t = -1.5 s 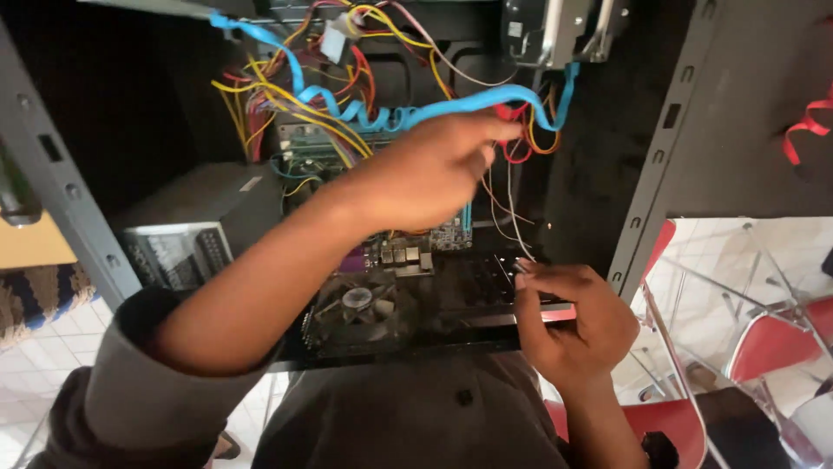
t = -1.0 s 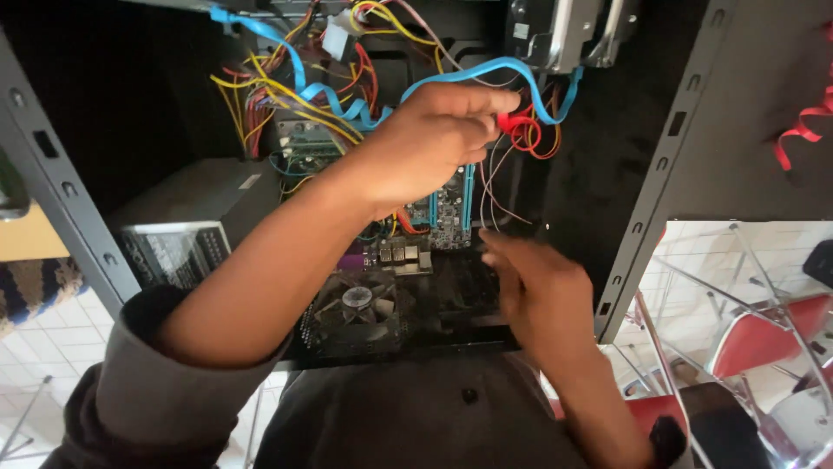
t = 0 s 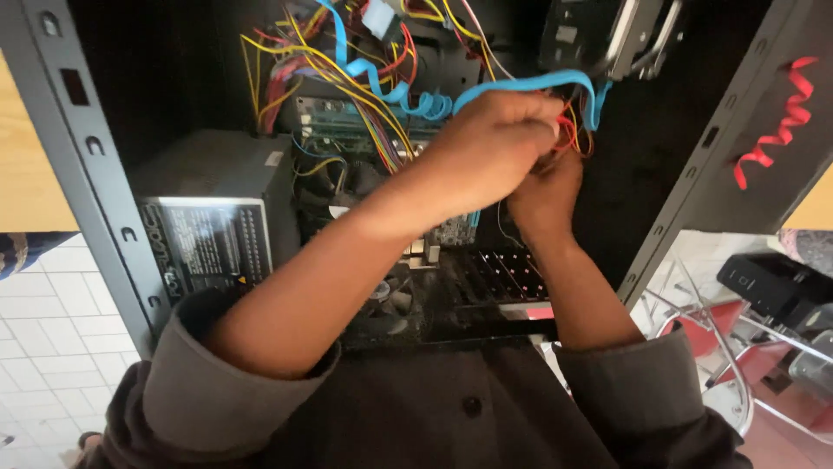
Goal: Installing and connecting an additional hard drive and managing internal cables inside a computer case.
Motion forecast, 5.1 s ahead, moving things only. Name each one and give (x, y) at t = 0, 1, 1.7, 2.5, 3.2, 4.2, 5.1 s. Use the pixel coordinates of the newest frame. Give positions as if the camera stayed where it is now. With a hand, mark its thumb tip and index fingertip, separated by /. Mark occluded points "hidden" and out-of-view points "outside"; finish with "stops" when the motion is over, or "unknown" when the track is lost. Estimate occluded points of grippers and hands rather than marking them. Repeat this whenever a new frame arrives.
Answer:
thin front-panel wires: (502, 219) (500, 229) (499, 226) (502, 224) (505, 215) (533, 245) (516, 259)
coiled red SATA cable: (565, 130) (542, 124) (545, 118) (546, 119) hidden (556, 147) (508, 162)
flat blue SATA cable: (547, 81) (528, 87) (530, 83) (540, 89) (532, 92) (561, 105) (554, 160)
left hand: (550, 129)/(565, 104) (539, 139)/(531, 154) (556, 127)/(529, 149) (559, 134)/(525, 149) (557, 138)/(520, 148) (577, 156)/(571, 119) (514, 287)/(512, 263)
right hand: (514, 153)/(509, 160) (509, 159)/(501, 159) (498, 161)/(491, 158) (511, 168)/(506, 161) (541, 194)/(540, 181) (529, 274)/(532, 235) (524, 251)/(528, 231)

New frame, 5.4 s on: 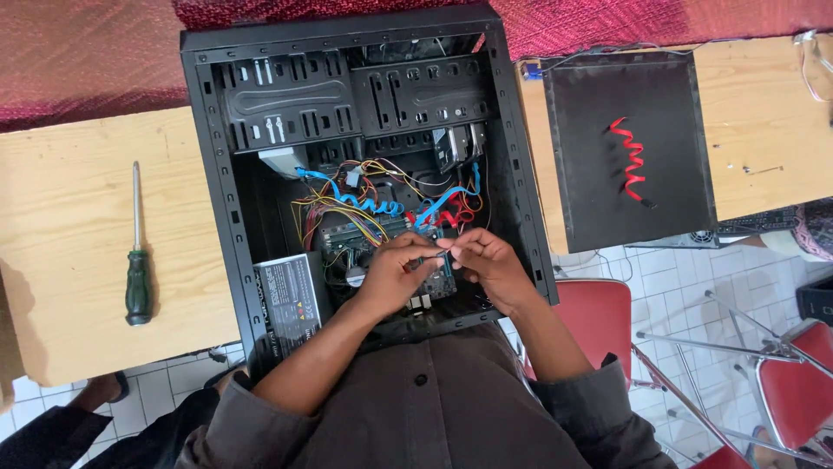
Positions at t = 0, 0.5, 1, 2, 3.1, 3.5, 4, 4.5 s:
thin front-panel wires: (448, 251) (467, 265) (463, 246) (480, 250) (488, 258) (487, 257) (474, 268) (458, 266)
left hand: (440, 259)/(444, 249) (423, 284)/(431, 279) (420, 290)/(422, 293) (486, 289)/(480, 291) (463, 277)/(454, 239) (467, 281)/(468, 257) (451, 279)/(462, 272) (445, 274)/(446, 270)
right hand: (454, 251)/(457, 242) (498, 248)/(500, 238) (470, 278)/(471, 284) (495, 241)/(498, 232) (484, 277)/(488, 252) (485, 276)/(491, 250) (479, 275)/(489, 250) (460, 272)/(476, 252)

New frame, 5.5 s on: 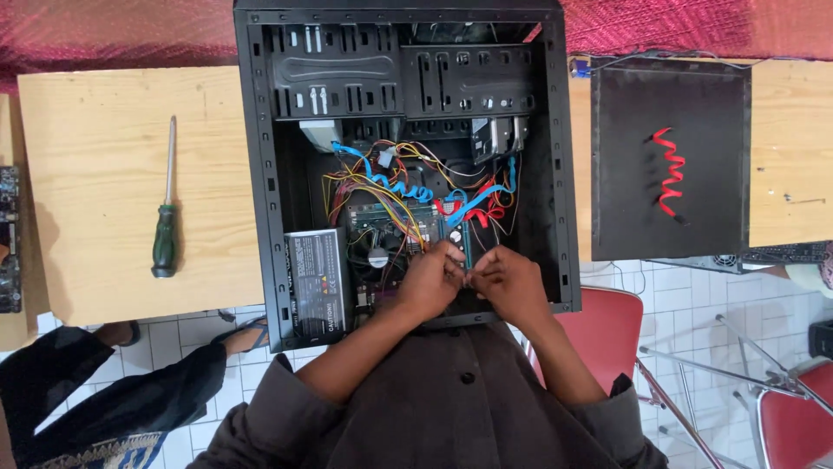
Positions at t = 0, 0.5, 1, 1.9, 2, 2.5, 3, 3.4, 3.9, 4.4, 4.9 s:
thin front-panel wires: (474, 267) (468, 267) (470, 268) (469, 268) (469, 268) (467, 268) (484, 246) (482, 238) stops
left hand: (460, 274)/(460, 259) (455, 270)/(455, 252) (456, 272)/(457, 254) (453, 271)/(456, 254) (453, 272)/(456, 254) (452, 272)/(455, 253) (454, 246)/(461, 237) (461, 243)/(483, 228) (453, 230)/(479, 210) (455, 219)/(471, 209) (454, 217)/(467, 212)
right hand: (470, 278)/(477, 270) (470, 275)/(471, 269) (469, 273)/(472, 266) (469, 274)/(471, 267) (469, 272)/(471, 266) (468, 271)/(471, 267) (492, 257)/(487, 250) (490, 235)/(483, 235) (491, 220)/(507, 218) (479, 218)/(501, 217) (478, 218)/(496, 217)

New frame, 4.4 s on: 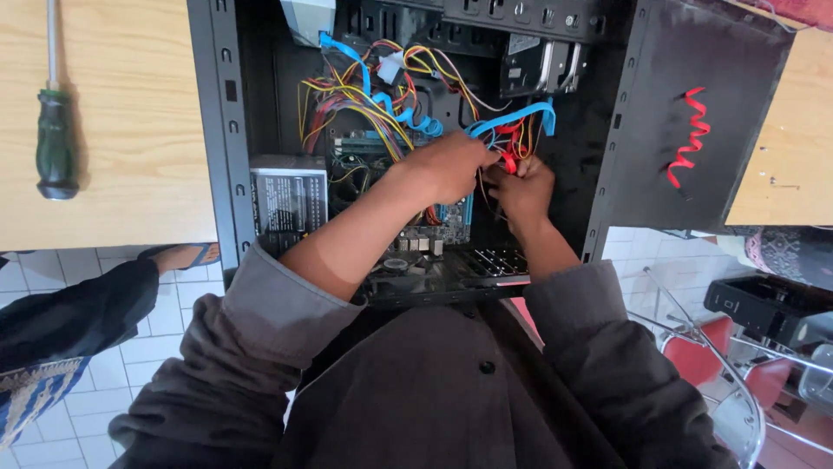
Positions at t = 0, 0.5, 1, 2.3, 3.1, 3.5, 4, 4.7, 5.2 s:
thin front-panel wires: (487, 185) (486, 187) (487, 193) hidden hidden hidden (484, 193) (518, 205) (496, 222)
left hand: (471, 170)/(489, 158) (471, 168)/(485, 163) (470, 164)/(481, 164) (470, 173)/(473, 178) (473, 169)/(474, 175) (475, 171)/(475, 182) (468, 168)/(470, 172) (501, 219)/(504, 217) (477, 234)/(491, 216)
right hand: (490, 167)/(517, 171) (488, 168)/(511, 170) (489, 167)/(506, 172) (471, 216)/(475, 202) (469, 228)/(476, 200) (475, 224)/(479, 211) (493, 217)/(493, 208) (518, 229)/(542, 197) (499, 218)/(508, 204)

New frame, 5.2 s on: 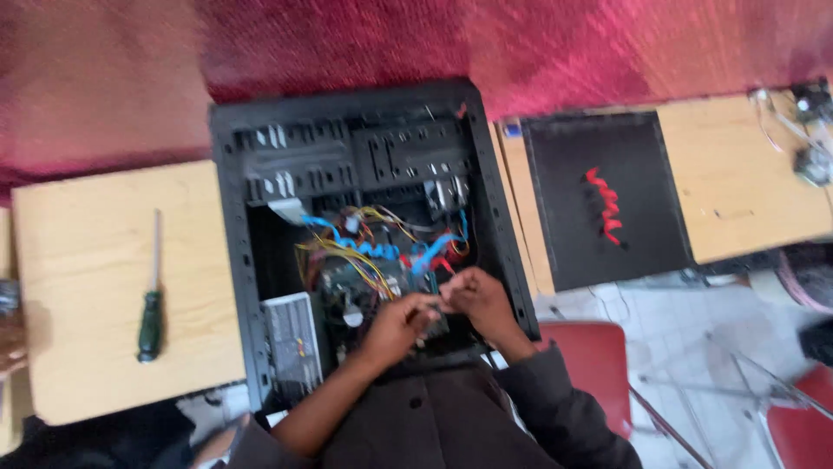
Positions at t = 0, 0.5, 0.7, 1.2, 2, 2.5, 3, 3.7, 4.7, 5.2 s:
thin front-panel wires: (445, 300) (438, 298) (435, 292) (434, 292) (447, 287) (463, 276) (454, 268) hidden hidden hidden
left hand: (432, 312)/(440, 296) (431, 301)/(438, 289) (426, 292)/(433, 282) (426, 293)/(432, 283) (415, 304)/(416, 303) (412, 298)/(410, 297) (411, 282)/(407, 295) (408, 282)/(420, 261) (410, 281)/(422, 259) (414, 284)/(425, 263)
right hand: (446, 296)/(451, 284) (447, 294)/(453, 283) (447, 293)/(452, 280) (446, 291)/(452, 281) (441, 306)/(438, 300) (452, 290)/(461, 284) (444, 269)/(468, 255) (444, 263)/(466, 255) (438, 250)/(453, 254) (437, 246)/(461, 250)

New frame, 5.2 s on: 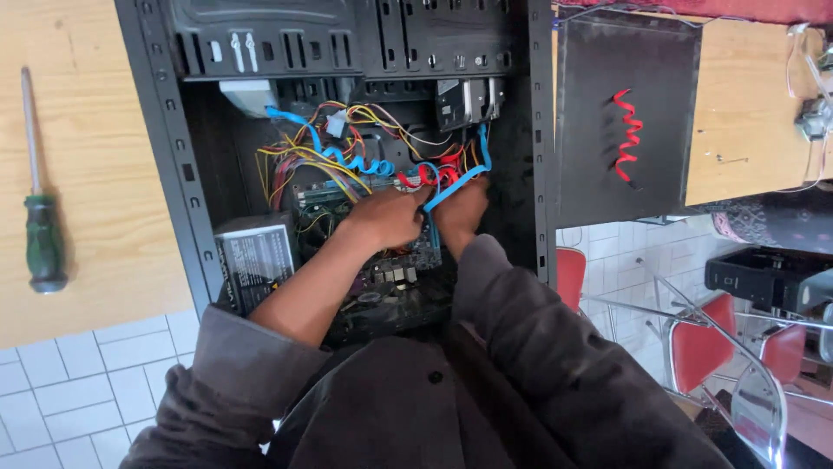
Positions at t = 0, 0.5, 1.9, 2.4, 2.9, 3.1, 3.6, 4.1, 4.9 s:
green-handled screwdriver: (39, 198) hidden hidden (436, 231) (556, 169) (583, 174) (434, 255) (423, 308) (558, 155)
left hand: (421, 224)/(431, 195) (423, 224)/(428, 210) (364, 319)/(358, 308) unknown
right hand: (439, 170)/(466, 178) (441, 184)/(450, 189) (494, 322)/(518, 309) (525, 272)/(550, 240) (649, 173)/(650, 159) (673, 182)/(673, 174) (511, 261)/(486, 249) (462, 371)/(427, 322) (543, 173)/(560, 150)

